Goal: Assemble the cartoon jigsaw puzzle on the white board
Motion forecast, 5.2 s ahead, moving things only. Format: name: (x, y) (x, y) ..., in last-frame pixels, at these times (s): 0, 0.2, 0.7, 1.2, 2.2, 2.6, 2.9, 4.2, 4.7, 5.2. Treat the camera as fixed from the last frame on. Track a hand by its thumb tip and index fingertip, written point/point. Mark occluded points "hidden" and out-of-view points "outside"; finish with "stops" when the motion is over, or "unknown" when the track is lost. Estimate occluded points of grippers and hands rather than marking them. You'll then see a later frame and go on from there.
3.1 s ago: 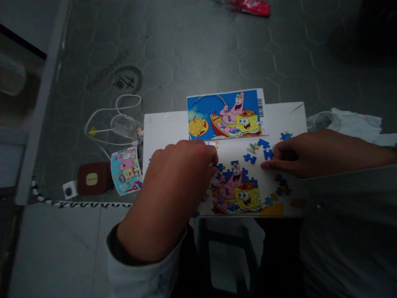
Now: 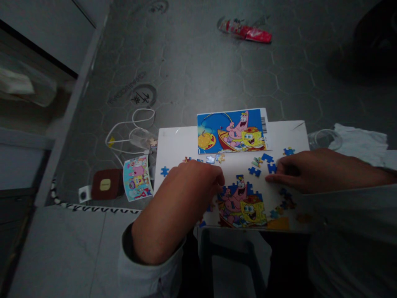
left hand: (208, 184)/(215, 188) (209, 185)/(219, 189) (215, 174)/(225, 177) (219, 177)/(223, 173) (198, 167)/(199, 164) (200, 157)/(201, 159) (183, 120)/(194, 128) (191, 175)/(198, 171) (194, 177)/(203, 175) (197, 179)/(200, 179)
right hand: (267, 177)/(288, 185) (268, 178)/(288, 186) (267, 178)/(288, 185) (266, 178)/(288, 185) (264, 171)/(285, 185) (278, 163)/(294, 180) (275, 156)/(296, 173) (274, 154)/(289, 166) (276, 153)/(290, 162) (278, 154)/(289, 161)

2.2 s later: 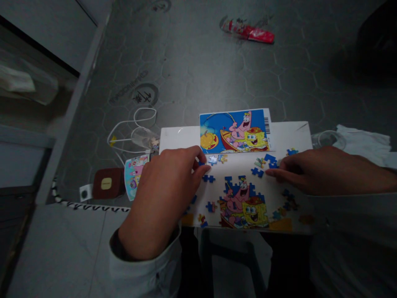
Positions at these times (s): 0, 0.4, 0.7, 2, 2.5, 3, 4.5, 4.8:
left hand: (200, 167)/(202, 164) (203, 157)/(204, 159) (189, 120)/(198, 128) (193, 175)/(200, 171) (196, 177)/(205, 175) (200, 179)/(202, 179) (199, 170)/(204, 170) (202, 169)/(203, 172)
right hand: (266, 172)/(287, 186) (280, 163)/(296, 181) (278, 157)/(298, 174) (277, 155)/(292, 167) (279, 153)/(293, 163) (281, 154)/(291, 162) (280, 170)/(275, 165) (275, 176)/(282, 177)

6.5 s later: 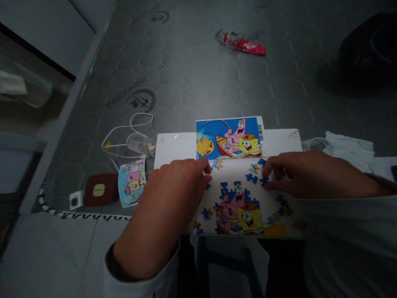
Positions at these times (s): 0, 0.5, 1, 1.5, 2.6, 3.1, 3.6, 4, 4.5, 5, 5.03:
glossy blue puzzle piece: (209, 166) (209, 166) (209, 166) (209, 166) (209, 177) (231, 186) stops
left hand: (201, 174)/(202, 174) (202, 173)/(205, 174) (201, 174)/(202, 175) (188, 169)/(191, 169) (199, 177)/(207, 176) (223, 180)/(232, 181) (223, 178)/(233, 181) (222, 179)/(230, 182) (226, 178)/(228, 177) (221, 180)/(224, 176) (221, 180)/(224, 176)
right hand: (272, 183)/(265, 180) (271, 181)/(264, 180) (268, 183)/(261, 179) (260, 173)/(263, 174) stops

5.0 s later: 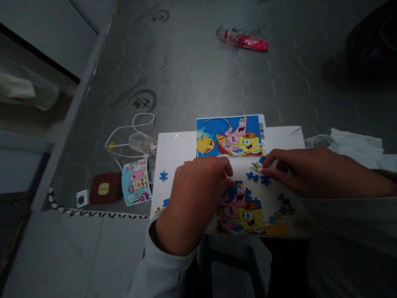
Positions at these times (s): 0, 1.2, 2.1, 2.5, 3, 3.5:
left hand: (222, 179)/(225, 174) (220, 184)/(223, 177) (223, 183)/(226, 186) (214, 184)/(223, 185) (218, 182)/(225, 186) (214, 181)/(223, 185)
right hand: (261, 171)/(263, 170) (251, 183)/(267, 188) (242, 188)/(257, 193) (243, 188)/(256, 193) (242, 190)/(249, 194) (241, 192)/(249, 197)

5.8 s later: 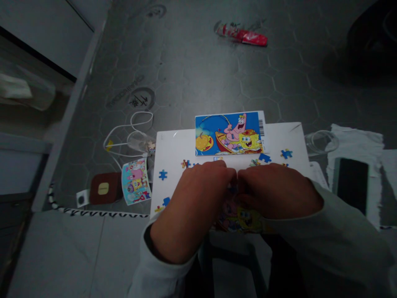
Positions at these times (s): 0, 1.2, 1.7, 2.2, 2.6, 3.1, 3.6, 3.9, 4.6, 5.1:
left hand: (222, 184)/(226, 187) (218, 184)/(224, 190) (219, 183)/(223, 189) (219, 181)/(222, 186) (221, 180)/(223, 185) (217, 197)/(215, 201) (210, 187)/(211, 184) (206, 179)/(210, 171) (216, 178)/(223, 181) (214, 180)/(223, 182)

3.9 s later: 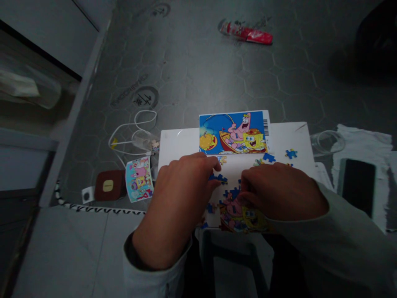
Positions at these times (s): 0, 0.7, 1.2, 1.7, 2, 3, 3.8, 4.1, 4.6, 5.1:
glossy blue puzzle piece: (221, 179) hidden hidden hidden hidden (210, 178) stops
blue puzzle piece with pale marking: hidden hidden hidden hidden hidden (199, 167) (225, 173) (225, 179) stops
left hand: (209, 178)/(213, 170) (219, 177)/(227, 180) (217, 179)/(226, 181) (217, 180)/(228, 183) (220, 180)/(225, 186) (194, 169)/(195, 165) (215, 171)/(223, 173) (216, 176)/(224, 180) (216, 177)/(220, 174) (219, 174)/(219, 177)

